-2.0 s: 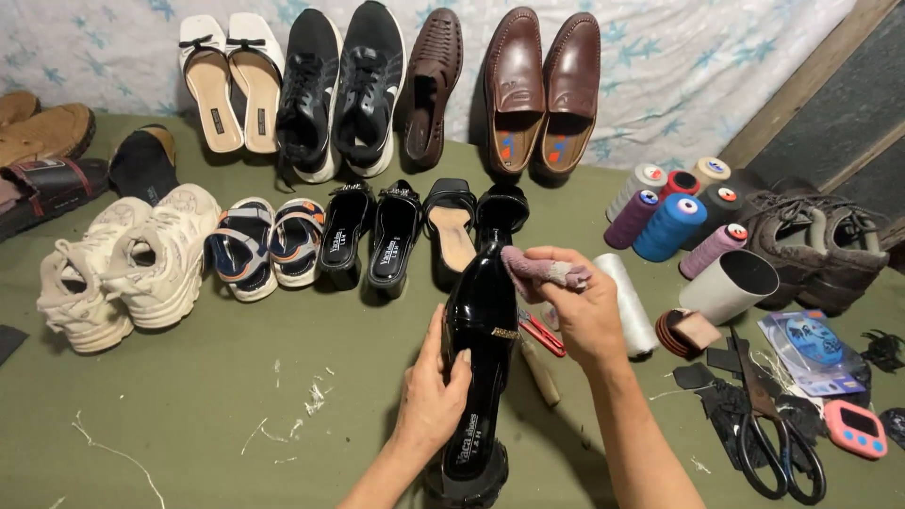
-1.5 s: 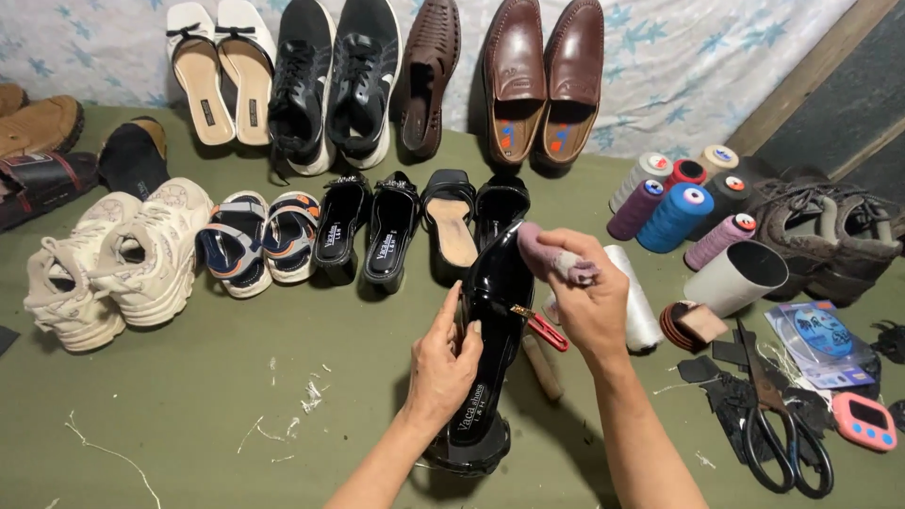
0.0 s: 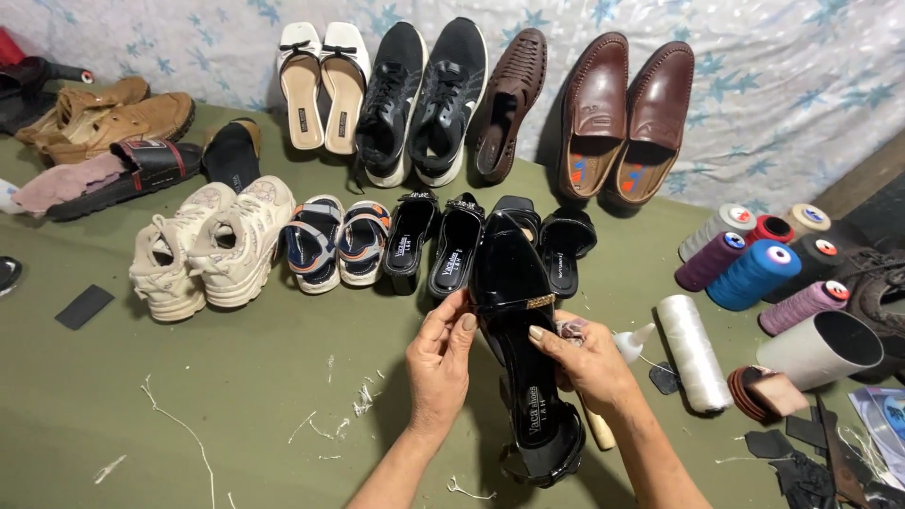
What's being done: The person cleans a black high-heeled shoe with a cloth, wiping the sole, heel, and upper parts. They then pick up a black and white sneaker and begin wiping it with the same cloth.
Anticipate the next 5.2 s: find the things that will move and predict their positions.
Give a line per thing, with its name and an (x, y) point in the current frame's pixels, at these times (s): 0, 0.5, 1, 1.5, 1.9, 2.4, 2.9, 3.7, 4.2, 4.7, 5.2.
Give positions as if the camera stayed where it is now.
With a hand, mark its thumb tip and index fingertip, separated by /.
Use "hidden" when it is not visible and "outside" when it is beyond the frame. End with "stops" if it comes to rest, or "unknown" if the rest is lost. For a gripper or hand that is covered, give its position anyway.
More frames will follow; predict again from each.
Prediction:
black patent ankle-strap heel with gold trim: (523, 339) (521, 342) (509, 337) (503, 351) (506, 353) (517, 353) (514, 309) (484, 336) (500, 345) (464, 368) (478, 373)
pink cloth: (571, 332) (565, 332) (557, 335) (548, 348) (554, 341) (562, 339) (562, 335) (552, 361) (556, 416) (548, 377) (527, 388)
left hand: (470, 320)/(462, 292) (467, 320)/(466, 310) (490, 328)/(476, 321) (477, 316)/(466, 312) (456, 308)/(446, 305) (466, 313)/(456, 294) (500, 346)/(499, 313) (481, 333)/(485, 352) (467, 303)/(466, 308) (435, 314)/(445, 311) (458, 319)/(458, 328)
right hand: (531, 330)/(542, 344) (524, 332)/(544, 346) (518, 332)/(545, 350) (504, 347)/(506, 339) (511, 346)/(515, 346) (523, 345)/(522, 343) (521, 331)/(524, 334) (537, 339)/(529, 327) (528, 385)/(529, 373) (521, 377)/(536, 366) (753, 390)/(767, 365)

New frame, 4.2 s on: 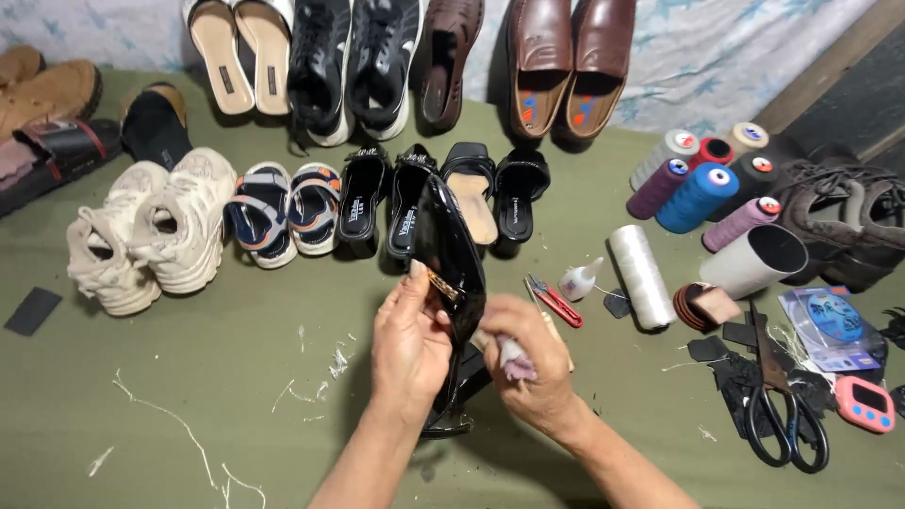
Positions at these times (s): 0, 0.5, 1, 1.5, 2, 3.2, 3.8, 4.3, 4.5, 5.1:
black patent ankle-strap heel with gold trim: (458, 300) (429, 324) (447, 324) (451, 315) (454, 319) (456, 313) (472, 306) (473, 307) (476, 310) (489, 324)
pink cloth: (512, 359) (511, 319) (494, 332) stops
small polish-stained sponge: (717, 305) (717, 305) (708, 300) (701, 299) (528, 288) (475, 303) (498, 254) (499, 267) (499, 309) (510, 248)
left hand: (422, 264)/(422, 269) (395, 277)/(405, 272) (422, 277)/(422, 285) (460, 298)/(454, 301) (463, 295)/(462, 294) (454, 282)/(460, 286) (491, 310)/(487, 327) (500, 324)/(501, 331) (498, 326)/(502, 332) (485, 318)/(485, 325)
right hand: (484, 335)/(484, 324) (485, 323)/(499, 310) (693, 304)/(706, 281) (701, 304)/(696, 292) (548, 292)/(552, 258) (491, 318)/(481, 299) (522, 270)/(504, 260) (512, 276)/(489, 274) (519, 309)/(495, 309) (544, 263)/(524, 246)

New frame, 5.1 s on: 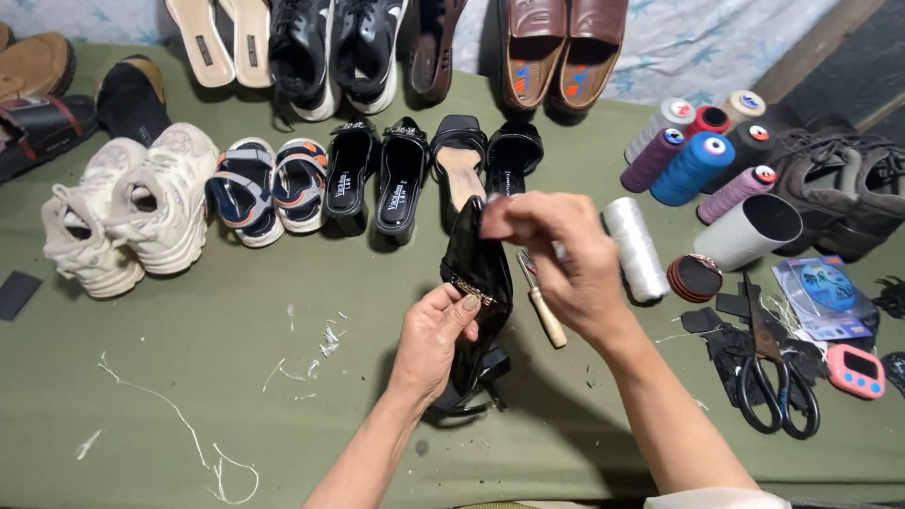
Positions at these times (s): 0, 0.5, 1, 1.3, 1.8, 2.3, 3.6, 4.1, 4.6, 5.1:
black patent ankle-strap heel with gold trim: (478, 300) (449, 263) (424, 230) (395, 229) (384, 236) (405, 236) (430, 244) (431, 234) (435, 220) (422, 215)
small polish-stained sponge: (496, 219) (459, 272) (453, 288) (477, 312) (478, 296) (480, 257) (502, 274) (460, 315) (463, 299) (465, 303)
left hand: (474, 294)/(474, 301) (429, 239)/(424, 260) (398, 198)/(393, 223) (350, 190)/(350, 213) (329, 198)/(322, 200) (351, 197)/(351, 218) (430, 242)/(410, 205) (426, 239)/(414, 210) (416, 240)/(419, 221) (408, 234)/(418, 221)
right hand: (531, 235)/(511, 217) (480, 279)/(455, 270) (471, 302)/(448, 293) (500, 318)/(476, 311) (498, 305)/(480, 295) (499, 283)/(479, 266) (508, 294)/(527, 261) (475, 332)/(458, 318) (484, 303)/(477, 282) (474, 313)/(463, 285)

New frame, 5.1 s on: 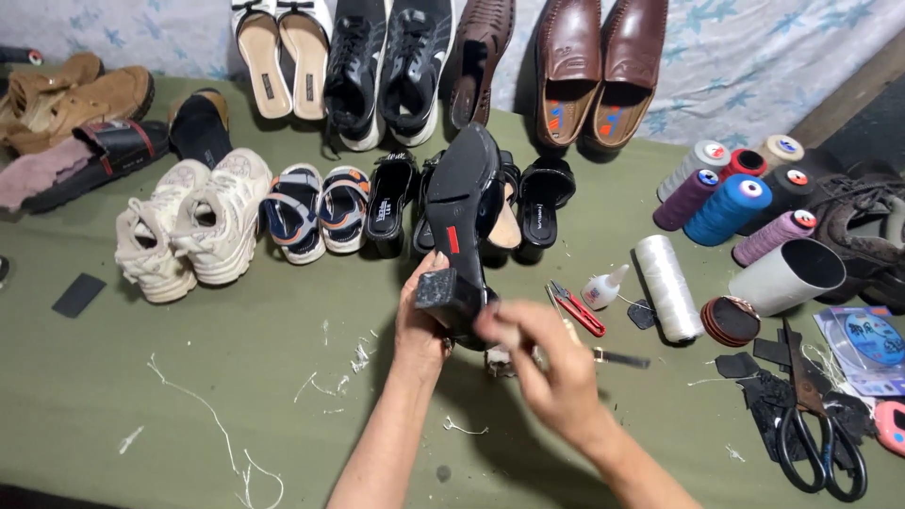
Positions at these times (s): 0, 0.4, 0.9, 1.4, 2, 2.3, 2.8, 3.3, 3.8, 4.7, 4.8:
black patent ankle-strap heel with gold trim: (457, 238) (459, 231) (494, 258) (505, 268) (492, 265) (499, 279) (508, 282) (521, 296) (523, 298) (525, 292) (511, 299)
small polish-stained sponge: (495, 324) (504, 310) (521, 275) (526, 277) (514, 316) (602, 210) (552, 291) (588, 219) (567, 270) (523, 336) (515, 335)
left hand: (442, 255)/(452, 243) (448, 262)/(457, 259) (477, 266)/(484, 278) (484, 287)/(495, 287) (472, 284)/(484, 276) (477, 288)/(486, 286) (486, 291)/(501, 289) (504, 304)/(516, 303) (500, 307)/(508, 312) (500, 362)/(510, 284) (510, 370)/(523, 315)
right hand: (503, 334)/(495, 306) (524, 331)/(514, 297) (529, 289)/(531, 261) (542, 287)/(527, 269) (520, 312)/(516, 295) (611, 220)/(615, 182) (569, 288)/(553, 260) (597, 225)/(595, 202) (564, 290)/(561, 273) (531, 312)/(545, 337) (519, 321)/(516, 335)

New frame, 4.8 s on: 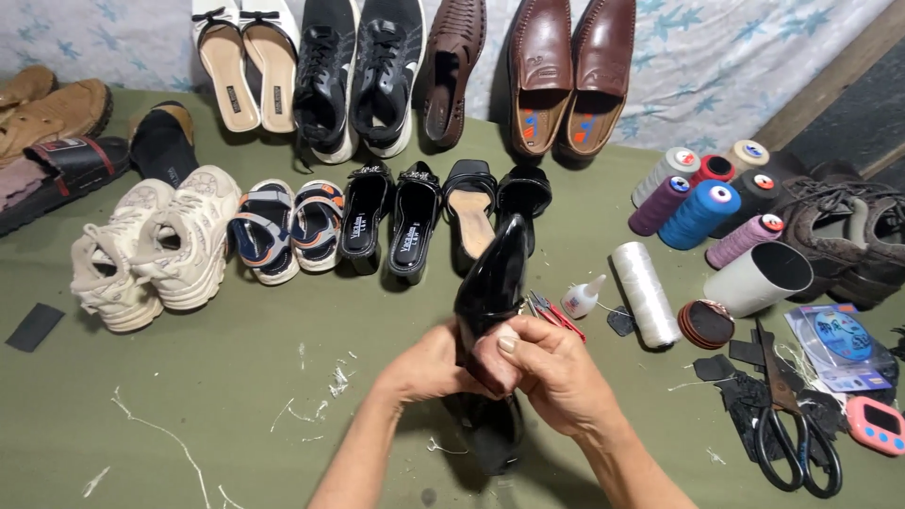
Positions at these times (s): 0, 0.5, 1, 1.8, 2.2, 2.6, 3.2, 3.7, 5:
black patent ankle-strap heel with gold trim: (489, 318) (476, 347) (473, 345) (468, 335) (465, 332) (448, 310) (434, 291) (411, 271) (578, 214)
small polish-stained sponge: (495, 356) (481, 300) (520, 267) (506, 259) (514, 248) (495, 301) (456, 349) (447, 372) (598, 343)
left hand: (493, 390)/(503, 332) (498, 339)/(492, 334) (497, 345)/(494, 339) (502, 337)/(497, 337) (498, 326)/(491, 332) (434, 267)/(479, 308) (422, 268)/(445, 254) (387, 261)/(438, 272) (572, 217)/(551, 215)
right hand: (499, 342)/(496, 356) (499, 301)/(486, 282) (540, 270)/(527, 245) (521, 269)/(505, 242) (525, 263)/(512, 236) (505, 316)/(495, 285) (477, 350)/(453, 339) (460, 377)/(444, 369) (584, 336)/(603, 281)

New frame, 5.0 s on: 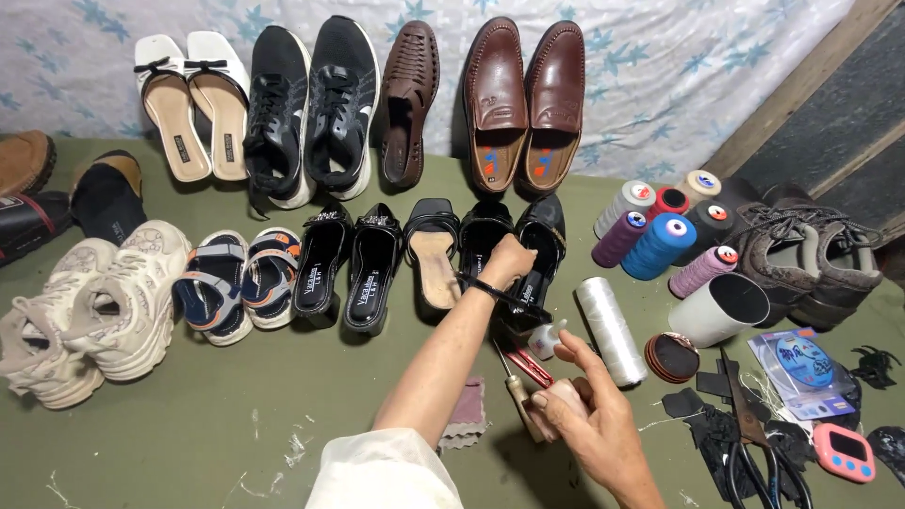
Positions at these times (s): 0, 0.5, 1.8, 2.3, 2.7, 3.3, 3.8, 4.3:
black patent ankle-strap heel with gold trim: (537, 257) (535, 266) (524, 276) stops
small polish-stained sponge: (559, 403) (545, 412) (561, 360) (585, 387) (510, 386) (491, 360) (431, 372) (433, 379)
black heeled mule with rhinestone bow: (324, 263) (324, 263) (324, 263) (324, 263) (326, 263) (352, 290) (429, 338) (425, 342)
left hand: (536, 253)/(516, 251) (539, 257)/(510, 242) (497, 251)/(500, 249) (422, 313)/(417, 328) (351, 291)/(301, 280) (350, 383)/(320, 339) (424, 438)/(393, 387) (425, 434)/(389, 387)
right hand: (543, 397)/(560, 335) (528, 405)/(540, 345) (544, 350)/(566, 331) (568, 369)/(573, 362) (506, 380)/(497, 360) (488, 377)/(496, 342) (458, 386)/(429, 373) (448, 377)/(429, 368)

